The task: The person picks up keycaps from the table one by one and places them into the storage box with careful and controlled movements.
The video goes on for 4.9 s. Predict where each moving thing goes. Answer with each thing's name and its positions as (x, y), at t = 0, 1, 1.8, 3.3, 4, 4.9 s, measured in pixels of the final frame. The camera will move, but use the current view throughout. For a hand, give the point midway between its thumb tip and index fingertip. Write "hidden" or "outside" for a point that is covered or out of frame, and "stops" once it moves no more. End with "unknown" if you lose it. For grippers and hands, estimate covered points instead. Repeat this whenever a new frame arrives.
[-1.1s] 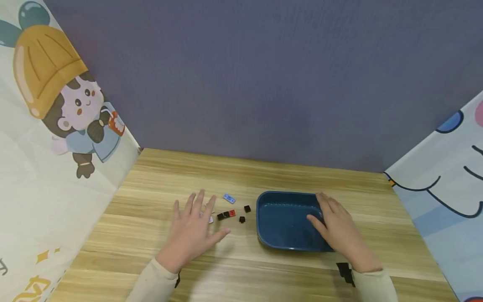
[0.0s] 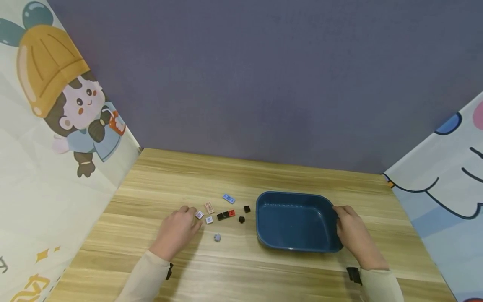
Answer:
small white keycap: (199, 215) (200, 214) (241, 207) (272, 216) stops
long pink keycap: (210, 208) (210, 208) hidden hidden (210, 208) (232, 203)
left hand: (199, 221) (199, 221) (236, 213) (216, 209) (211, 212) (234, 207)

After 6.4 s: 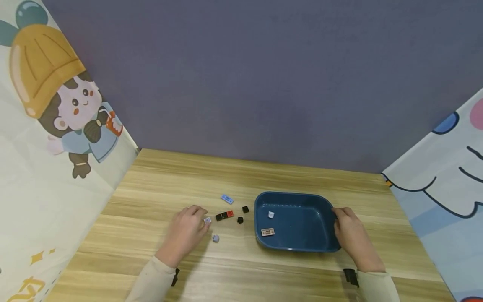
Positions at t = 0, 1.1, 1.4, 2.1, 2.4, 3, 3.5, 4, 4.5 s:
small white keycap: (208, 221) (209, 220) (218, 215) (265, 215) (262, 218) stops
left hand: (209, 220) (208, 226) (216, 219) (264, 217) (264, 216) (227, 216) (215, 221) (216, 224) (219, 220)

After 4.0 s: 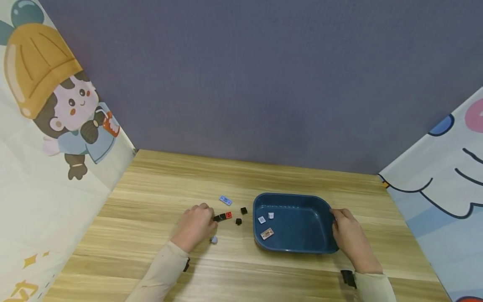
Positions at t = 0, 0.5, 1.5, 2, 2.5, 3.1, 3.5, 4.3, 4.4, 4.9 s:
black keycap: (217, 218) (218, 216) (257, 216) (274, 221) stops
long blue keycap: (226, 200) (226, 200) (226, 200) (226, 200) (226, 200) (225, 200) (226, 200) (246, 205) (252, 207) (268, 215)
left hand: (215, 225) (217, 222) (255, 217) (258, 217) (228, 205) (221, 198) (221, 200) (241, 207) (247, 210) (264, 218)

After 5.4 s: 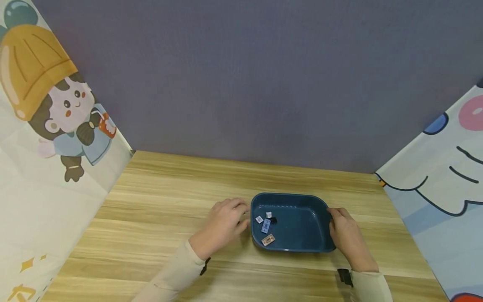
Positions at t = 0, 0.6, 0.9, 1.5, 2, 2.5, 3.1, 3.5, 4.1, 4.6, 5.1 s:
small grey keycap: (212, 240) (212, 240) (212, 240) (212, 239) (226, 233) (261, 225) stops
black keycap: (220, 217) (220, 217) (220, 217) (220, 217) (220, 217) (220, 217) (220, 217) (220, 217) (220, 216) (224, 213) (246, 216)
left hand: (251, 218) (216, 236) (213, 243) (213, 244) (228, 236) (263, 227) (239, 219) (224, 218) (219, 222) (223, 218) (245, 219)

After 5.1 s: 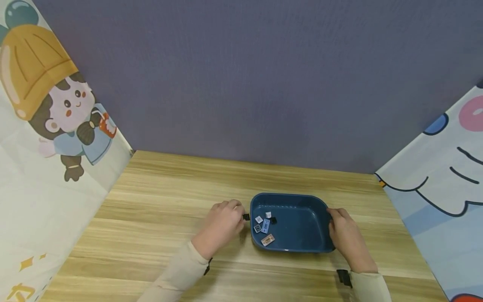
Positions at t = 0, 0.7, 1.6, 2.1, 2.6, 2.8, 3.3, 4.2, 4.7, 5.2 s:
black keycap: (246, 216) (262, 241) stops
black keycap: (236, 222) (236, 222) (236, 222) (236, 221) (240, 217) (246, 216) (261, 220) (257, 231) stops
left hand: (245, 219) (250, 221) (237, 223) (236, 225) (238, 220) (245, 218) (260, 222) (242, 214) stops

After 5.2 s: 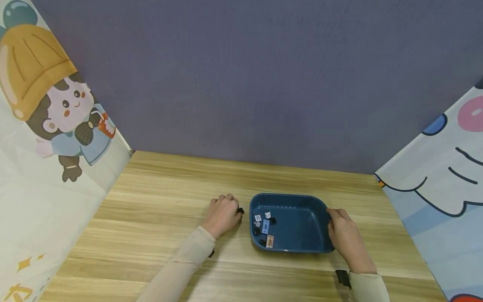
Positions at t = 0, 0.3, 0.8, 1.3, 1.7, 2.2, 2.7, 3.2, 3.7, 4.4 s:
black keycap: (240, 211) (240, 208) (248, 206) (275, 216) (296, 239) stops
red keycap: hidden hidden hidden (224, 216) (224, 216) (224, 216) (225, 216) (224, 216) (230, 212) (272, 216)
left hand: (240, 214) (240, 212) (250, 210) (278, 218) (271, 217) (232, 218) (224, 220) (224, 221) (229, 216) (272, 218)

